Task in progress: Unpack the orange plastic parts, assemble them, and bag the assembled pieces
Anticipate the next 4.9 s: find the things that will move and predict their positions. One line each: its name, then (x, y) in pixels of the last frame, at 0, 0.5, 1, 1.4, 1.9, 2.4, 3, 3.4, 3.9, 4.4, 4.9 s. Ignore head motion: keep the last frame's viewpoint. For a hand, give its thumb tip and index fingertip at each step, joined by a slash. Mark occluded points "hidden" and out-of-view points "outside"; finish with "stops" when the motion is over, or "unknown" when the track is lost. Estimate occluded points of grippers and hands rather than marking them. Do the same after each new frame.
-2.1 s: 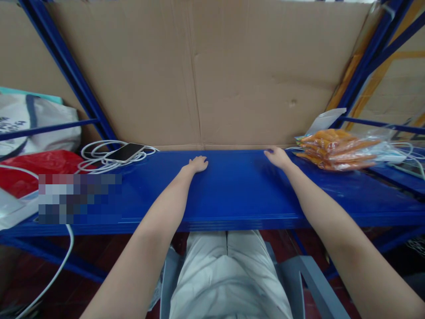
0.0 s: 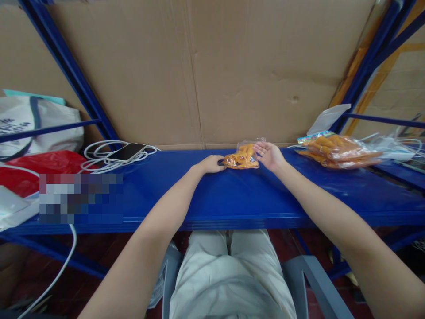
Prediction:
clear plastic bag with colorful header: (242, 157) (240, 154) (235, 148) (236, 147) (233, 146) (234, 146) (234, 143) (235, 147) (237, 144) (239, 143) (248, 126)
left hand: (225, 167)/(227, 161) (226, 165)/(223, 164) (222, 143)/(222, 144) (228, 147)/(227, 144) (224, 132)/(227, 139) (231, 143)/(232, 140) (229, 139)/(232, 138) (227, 146)/(230, 148) (228, 134)/(230, 140) (230, 132)/(231, 140) (221, 112)/(221, 112)
right hand: (261, 143)/(259, 143) (242, 169)/(240, 154) (250, 148)/(245, 147) (253, 142)/(249, 143) (247, 139)/(243, 141) (245, 142)/(246, 146) (244, 141)/(246, 146) (246, 142)/(244, 141) (247, 145)/(246, 143) (253, 135)/(251, 134) (275, 123)/(267, 121)

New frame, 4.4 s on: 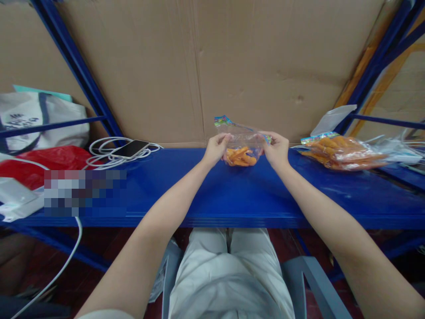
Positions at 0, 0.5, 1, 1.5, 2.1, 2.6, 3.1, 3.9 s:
clear plastic bag with colorful header: (242, 142) (251, 125) (231, 139) (219, 155) (199, 158) (171, 157) (160, 153) (159, 154)
left hand: (232, 130)/(234, 139) (224, 111)/(224, 110) (204, 117)/(214, 127) (204, 153)/(209, 146) (207, 154)/(207, 151) (192, 158)/(188, 154) (177, 156)/(174, 155) (178, 153)/(176, 151)
right hand: (256, 134)/(254, 134) (279, 122)/(271, 120) (249, 144)/(242, 140) (239, 163)/(228, 159) (237, 166)/(230, 162) (234, 175)/(232, 167) (238, 168)/(231, 165) (243, 161)/(240, 164)

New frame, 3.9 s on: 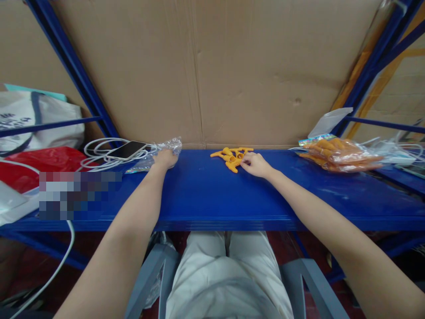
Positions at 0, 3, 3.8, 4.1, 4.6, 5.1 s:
clear plastic bag with colorful header: (335, 148) (338, 151) (248, 157) (251, 155) (229, 150) (228, 151)
left hand: (176, 154)/(173, 153) (186, 158)/(190, 161) (233, 149)/(233, 155) (237, 152)/(233, 160) (224, 144)/(217, 147) (218, 149)/(215, 148)
right hand: (242, 163)/(239, 166) (321, 143)/(306, 145) (274, 128)/(272, 143) (279, 132)/(280, 144) (242, 150)/(241, 148) (237, 158)/(238, 156)

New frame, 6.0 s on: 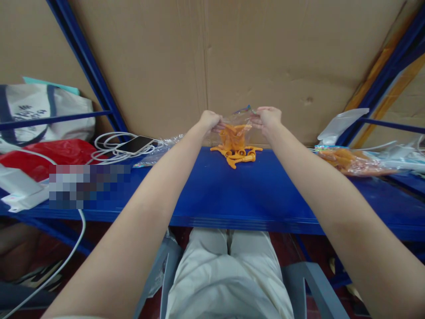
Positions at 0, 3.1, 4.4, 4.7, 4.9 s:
clear plastic bag with colorful header: (236, 127) (169, 146) stops
bunch of orange plastic parts: (234, 136) (217, 151) stops
left hand: (225, 118)/(223, 116) (221, 170)/(218, 156) (218, 161)/(217, 154) stops
right hand: (255, 111)/(256, 107) (246, 160)/(236, 153) (331, 159)/(327, 153) unknown

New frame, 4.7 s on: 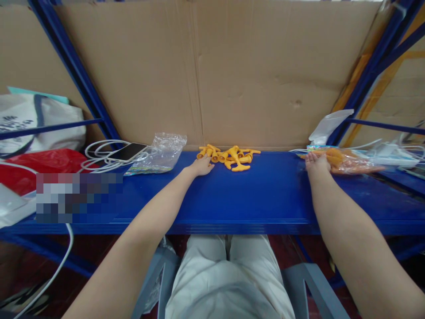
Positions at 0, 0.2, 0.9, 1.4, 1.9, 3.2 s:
clear plastic bag with colorful header: (341, 159) (341, 159) (303, 141) (243, 141) (253, 136) (266, 129)
left hand: (213, 165)/(212, 159) (213, 165)/(212, 161) (213, 165)/(212, 161) (230, 160)/(229, 143) (237, 147)/(232, 137) (258, 111)/(258, 117)

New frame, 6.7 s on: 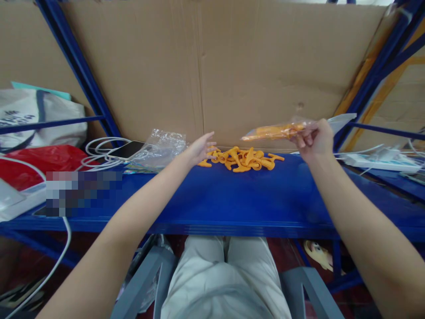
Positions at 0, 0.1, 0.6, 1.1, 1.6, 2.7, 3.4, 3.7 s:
clear plastic bag with colorful header: (279, 132) (264, 132) (238, 164) (236, 167) (232, 151) (237, 144) (240, 134) (240, 123)
left hand: (215, 133)/(217, 135) (217, 128)/(222, 134) (228, 158)/(231, 155) (229, 161)/(230, 156) (224, 144)/(223, 142) (224, 143)/(216, 135) (224, 118)/(224, 108) (223, 103)/(221, 91)
right hand: (304, 120)/(314, 135) (293, 111)/(303, 130) (254, 139)/(253, 144) (254, 145)/(257, 147) (249, 138)/(246, 147) (245, 138)/(245, 142) (257, 113)/(249, 115) (262, 96)/(251, 105)

